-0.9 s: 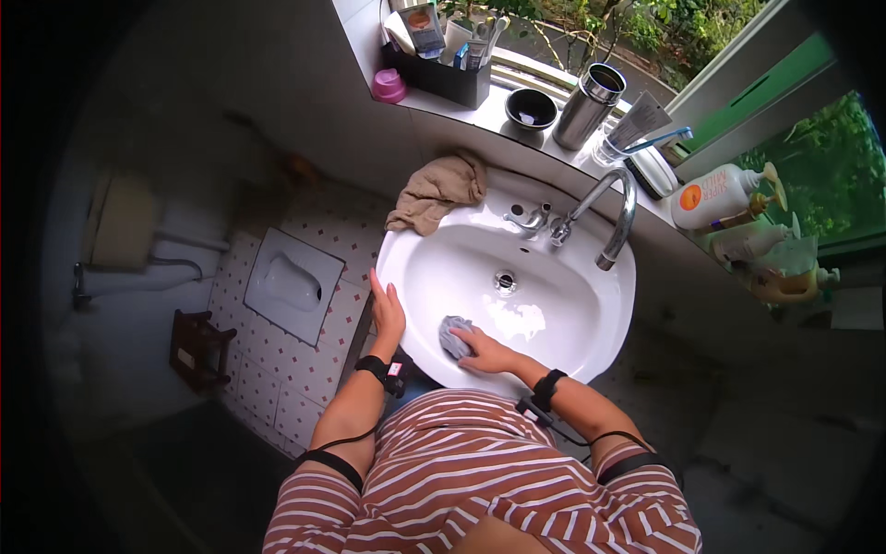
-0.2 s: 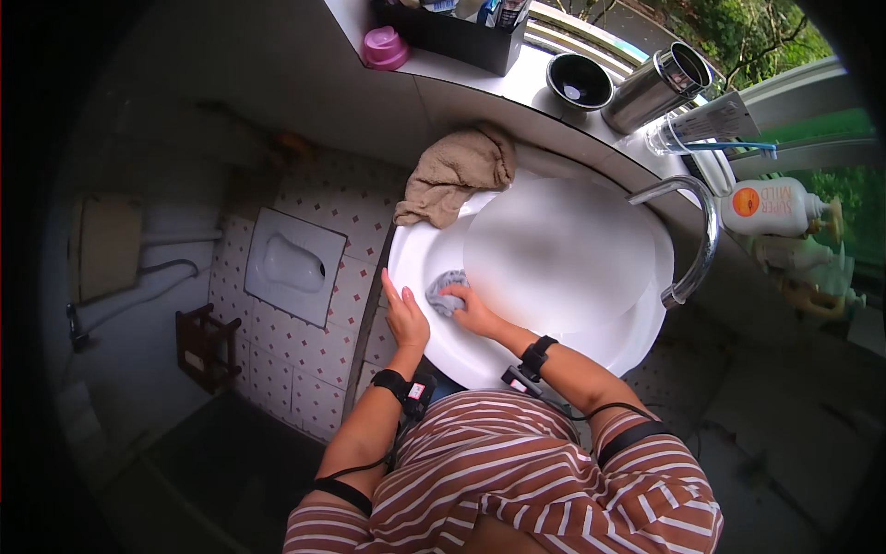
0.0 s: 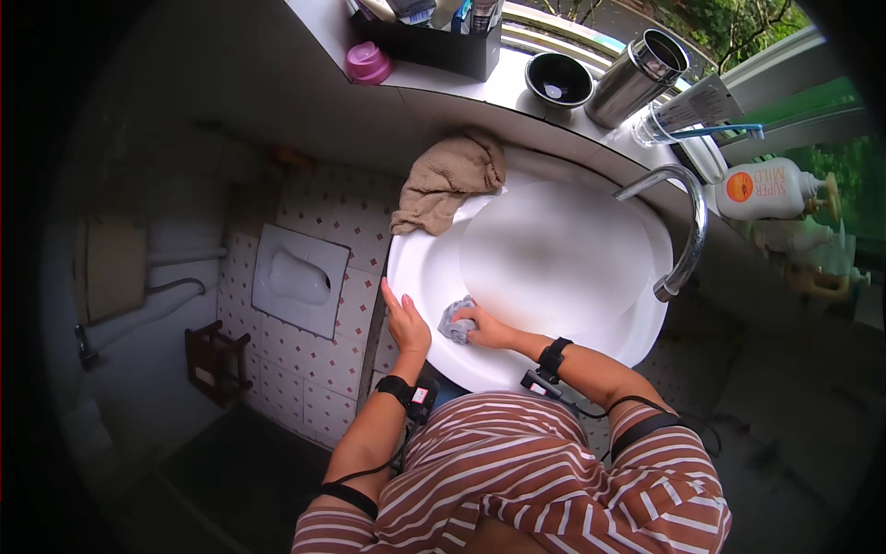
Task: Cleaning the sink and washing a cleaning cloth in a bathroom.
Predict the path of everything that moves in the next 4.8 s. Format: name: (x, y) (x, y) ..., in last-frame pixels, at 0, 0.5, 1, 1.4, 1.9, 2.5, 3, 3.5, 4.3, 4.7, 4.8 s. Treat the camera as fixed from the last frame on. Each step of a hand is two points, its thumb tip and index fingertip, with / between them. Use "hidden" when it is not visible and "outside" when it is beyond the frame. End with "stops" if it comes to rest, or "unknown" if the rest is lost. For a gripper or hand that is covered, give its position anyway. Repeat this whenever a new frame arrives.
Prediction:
gray cleaning cloth: (457, 320) (451, 319) (498, 240) (477, 345) (449, 254) (595, 312) (645, 344) (652, 278) (437, 342) (390, 257) (396, 256)
left hand: (406, 296)/(382, 279) (406, 295)/(383, 277) (409, 295)/(386, 277) (404, 295)/(383, 276) (402, 290)/(384, 272) (397, 286)/(378, 269) (384, 307)/(376, 301) (404, 380)/(407, 385) (392, 449)/(397, 448) (392, 490)/(398, 490) (391, 488)/(397, 488)
right hand: (470, 332)/(454, 316) (470, 330)/(453, 317) (490, 249)/(506, 238) (492, 348)/(471, 342) (452, 265)/(450, 251) (596, 335)/(591, 326) (648, 351)/(646, 348) (640, 303)/(638, 289) (446, 360)/(433, 358) (382, 287)/(374, 254) (392, 288)/(382, 258)

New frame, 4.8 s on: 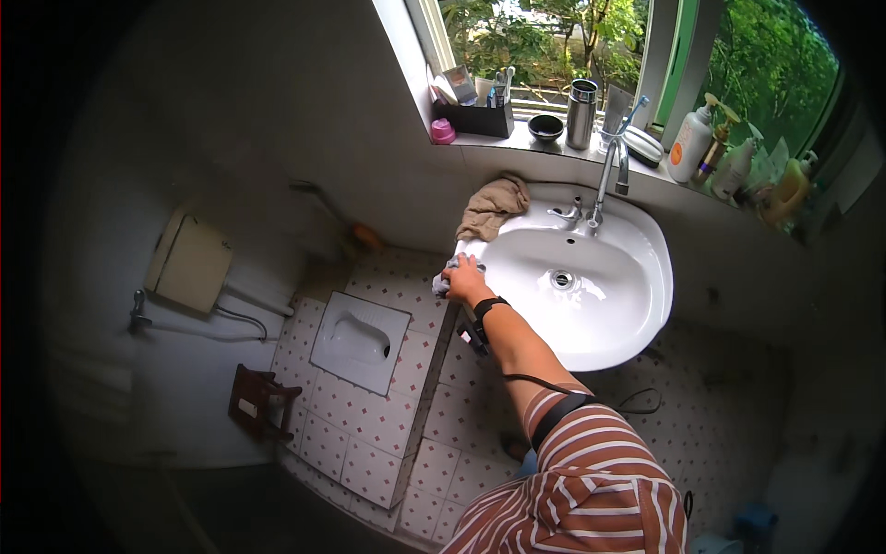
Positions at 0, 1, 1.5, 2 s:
gray cleaning cloth: (453, 274) (646, 276) (632, 241) (628, 235)
left hand: (427, 542)/(434, 544) (431, 399)/(433, 397) (434, 453)/(439, 454) (431, 476)/(438, 474)
right hand: (449, 300)/(442, 277) (665, 269)/(664, 258) (627, 235)/(625, 212) (620, 276)/(612, 239)

